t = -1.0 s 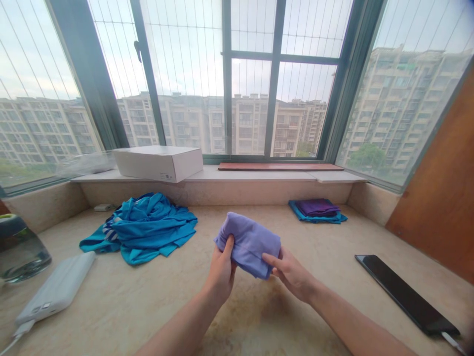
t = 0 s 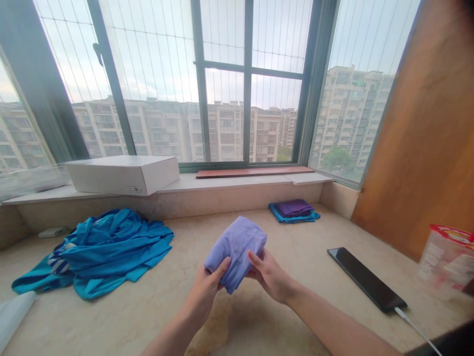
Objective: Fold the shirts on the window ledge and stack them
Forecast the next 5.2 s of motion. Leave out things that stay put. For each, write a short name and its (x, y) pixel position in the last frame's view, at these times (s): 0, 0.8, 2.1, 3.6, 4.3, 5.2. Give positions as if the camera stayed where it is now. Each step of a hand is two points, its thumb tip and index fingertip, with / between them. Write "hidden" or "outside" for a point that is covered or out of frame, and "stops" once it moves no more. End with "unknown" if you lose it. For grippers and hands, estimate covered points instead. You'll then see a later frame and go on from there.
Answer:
folded lavender shirt: (237, 252) (289, 206) stops
bright blue T-shirt with logos: (117, 248) (117, 248) (117, 248) (243, 303) (251, 297) (270, 283)
left hand: (232, 257)/(231, 251) (233, 262)/(234, 274) (164, 235)/(163, 231) (217, 257)/(220, 252) (226, 280)/(228, 261) (219, 265)/(219, 276)
right hand: (249, 252)/(240, 248) (291, 199)/(296, 195) (247, 270)/(243, 257) (245, 265)/(244, 267) (244, 269)/(240, 247) (305, 222)/(301, 217)

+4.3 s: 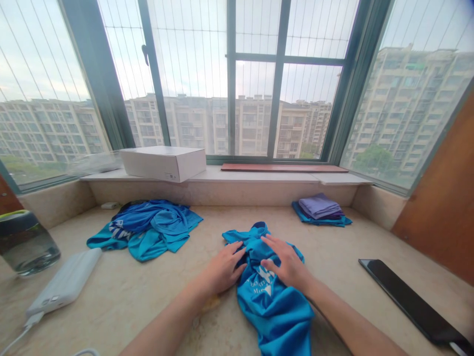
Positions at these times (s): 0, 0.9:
bright blue T-shirt with logos: (270, 289) (291, 279)
left hand: (247, 267)/(249, 251) (240, 253)/(240, 263)
right hand: (265, 261)/(262, 240) (334, 224)/(330, 219)

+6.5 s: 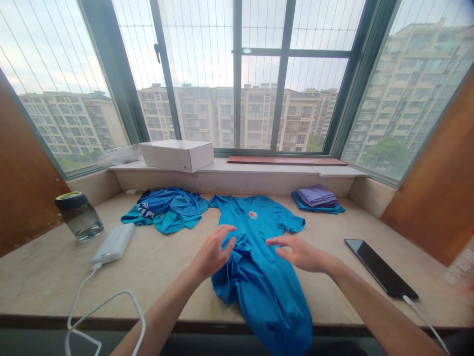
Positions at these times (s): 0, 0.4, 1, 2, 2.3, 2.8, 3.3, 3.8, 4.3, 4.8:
right hand: (276, 252)/(265, 245) (272, 232)/(269, 223) (270, 232)/(264, 223) (280, 221)/(281, 219) (277, 225)/(278, 218) (276, 222)/(275, 213) (278, 223)/(274, 212) (281, 227)/(273, 226) (286, 219)/(277, 209) (283, 220)/(279, 220)

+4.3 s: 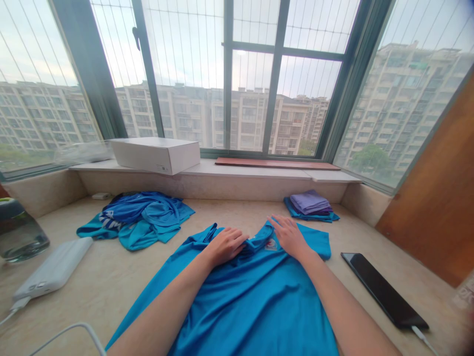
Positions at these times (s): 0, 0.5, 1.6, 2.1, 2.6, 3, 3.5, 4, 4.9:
bright blue T-shirt with logos: (250, 287) (248, 286) (249, 289) (240, 275) (233, 269) (237, 268) (233, 268) stops
left hand: (245, 245)/(249, 240) (236, 232)/(235, 227) (230, 241)/(230, 238) (215, 215)/(217, 206) (197, 219)/(195, 211) (218, 229)/(214, 221) (213, 229)/(209, 222) stops
right hand: (278, 230)/(268, 219) (274, 231)/(271, 231) (277, 238)/(276, 239) (256, 227)/(258, 215) (261, 222)/(262, 215) (292, 229)/(296, 230) (267, 229)/(264, 224) (282, 232)/(283, 228) (264, 231)/(269, 222)

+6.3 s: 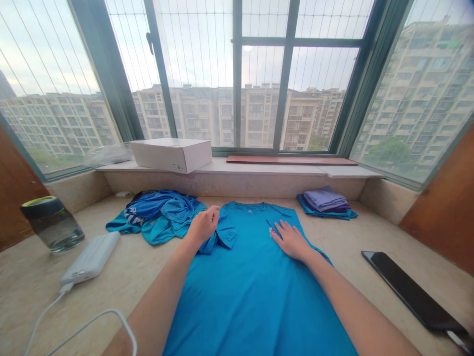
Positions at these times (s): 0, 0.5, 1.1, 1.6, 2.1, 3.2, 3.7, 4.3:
left hand: (221, 215)/(224, 212) (223, 223)/(221, 219) (222, 238)/(223, 233) (227, 220)/(225, 230) (223, 223)/(219, 216) (221, 227)/(219, 237) (227, 250)/(232, 234) (221, 247)/(217, 248)

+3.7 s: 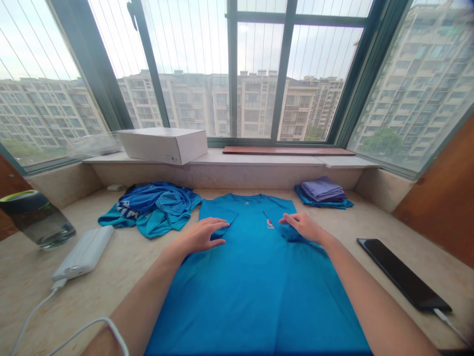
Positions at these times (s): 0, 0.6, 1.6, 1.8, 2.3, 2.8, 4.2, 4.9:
bright blue T-shirt with logos: (248, 261) (247, 262) (247, 263) (247, 264) (247, 264) (247, 265) (248, 263) (250, 273)
left hand: (225, 241)/(230, 225) (219, 238)/(215, 239) (217, 224)/(219, 221) (217, 227)/(215, 216) stops
right hand: (284, 213)/(281, 221) (275, 235)/(272, 220) (278, 216)/(272, 216) (274, 227)/(272, 216) (277, 241)/(273, 220) (278, 231)/(276, 233) unknown

